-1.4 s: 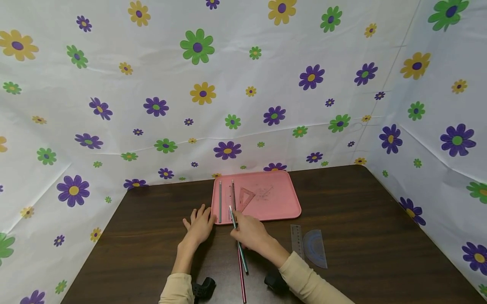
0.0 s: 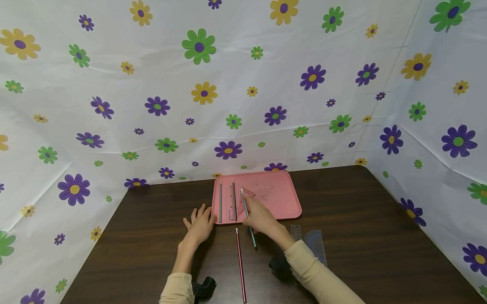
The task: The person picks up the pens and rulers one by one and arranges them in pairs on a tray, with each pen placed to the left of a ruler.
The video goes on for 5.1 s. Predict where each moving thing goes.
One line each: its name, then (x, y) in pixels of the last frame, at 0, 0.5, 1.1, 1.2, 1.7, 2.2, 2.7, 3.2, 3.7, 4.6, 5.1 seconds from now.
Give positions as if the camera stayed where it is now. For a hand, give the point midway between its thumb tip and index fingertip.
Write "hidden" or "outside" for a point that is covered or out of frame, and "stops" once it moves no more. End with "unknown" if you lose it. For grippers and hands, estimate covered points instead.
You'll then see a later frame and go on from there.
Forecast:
green pencil: (249, 219) (251, 214) (256, 205) (256, 203) (258, 199) stops
right hand: (247, 209) (250, 205) (256, 200) (257, 198) (260, 196) (259, 196) (259, 198) (259, 199) (259, 196) (264, 199) (268, 209)

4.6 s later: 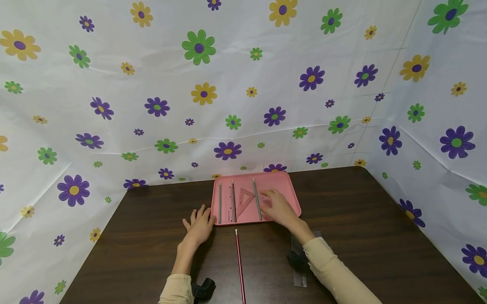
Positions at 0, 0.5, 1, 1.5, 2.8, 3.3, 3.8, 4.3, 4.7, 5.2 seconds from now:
clear straight ruler: (299, 274) (299, 274) (299, 274) (299, 274) (299, 274) (298, 253) (296, 252) (290, 251) (288, 247) (286, 237)
right hand: (264, 199) (268, 209) (275, 218) (282, 229) (296, 249) (296, 248) (295, 244) (292, 240) (287, 233) (288, 223)

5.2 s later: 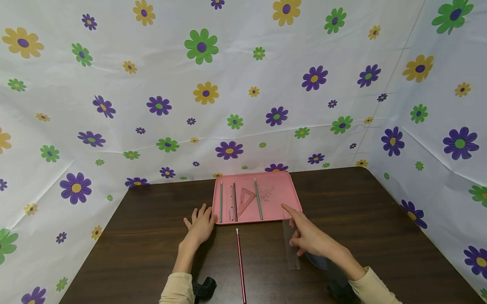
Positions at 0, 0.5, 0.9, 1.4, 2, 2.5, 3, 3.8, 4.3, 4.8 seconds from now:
clear straight ruler: (291, 239) (288, 231) (287, 227) (283, 219) (279, 210) (276, 203) (272, 199) (269, 199) stops
right hand: (289, 223) (290, 218) (289, 216) (285, 209) (283, 201) (281, 195) (278, 191) (273, 190) (272, 198) (270, 198)

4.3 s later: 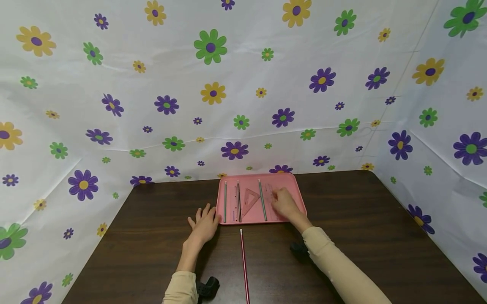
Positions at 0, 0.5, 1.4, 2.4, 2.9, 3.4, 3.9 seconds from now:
right hand: (276, 199) (275, 199) (272, 200) (260, 208) (250, 218) (243, 226) (238, 237)

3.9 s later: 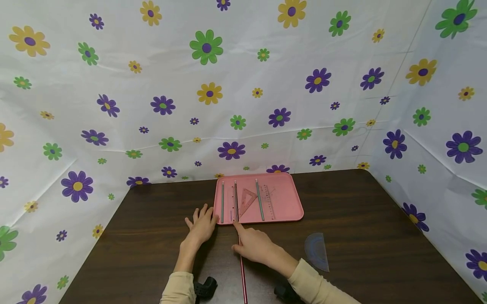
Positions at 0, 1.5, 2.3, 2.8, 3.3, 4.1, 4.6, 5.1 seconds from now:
red pencil: (242, 265) (244, 268) (245, 265) (247, 261) (253, 252) (261, 235) (267, 225) (272, 217)
right hand: (236, 236) (237, 245) (238, 244) (240, 240) (246, 229) (256, 216) (263, 209) (270, 204)

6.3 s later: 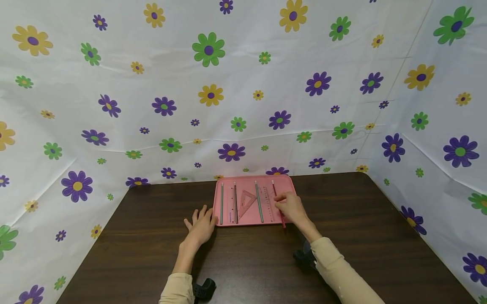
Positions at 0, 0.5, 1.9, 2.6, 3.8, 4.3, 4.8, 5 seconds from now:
right hand: (279, 202) (280, 200) (279, 201) (285, 205) (301, 227) (309, 243) (311, 256) (311, 258)

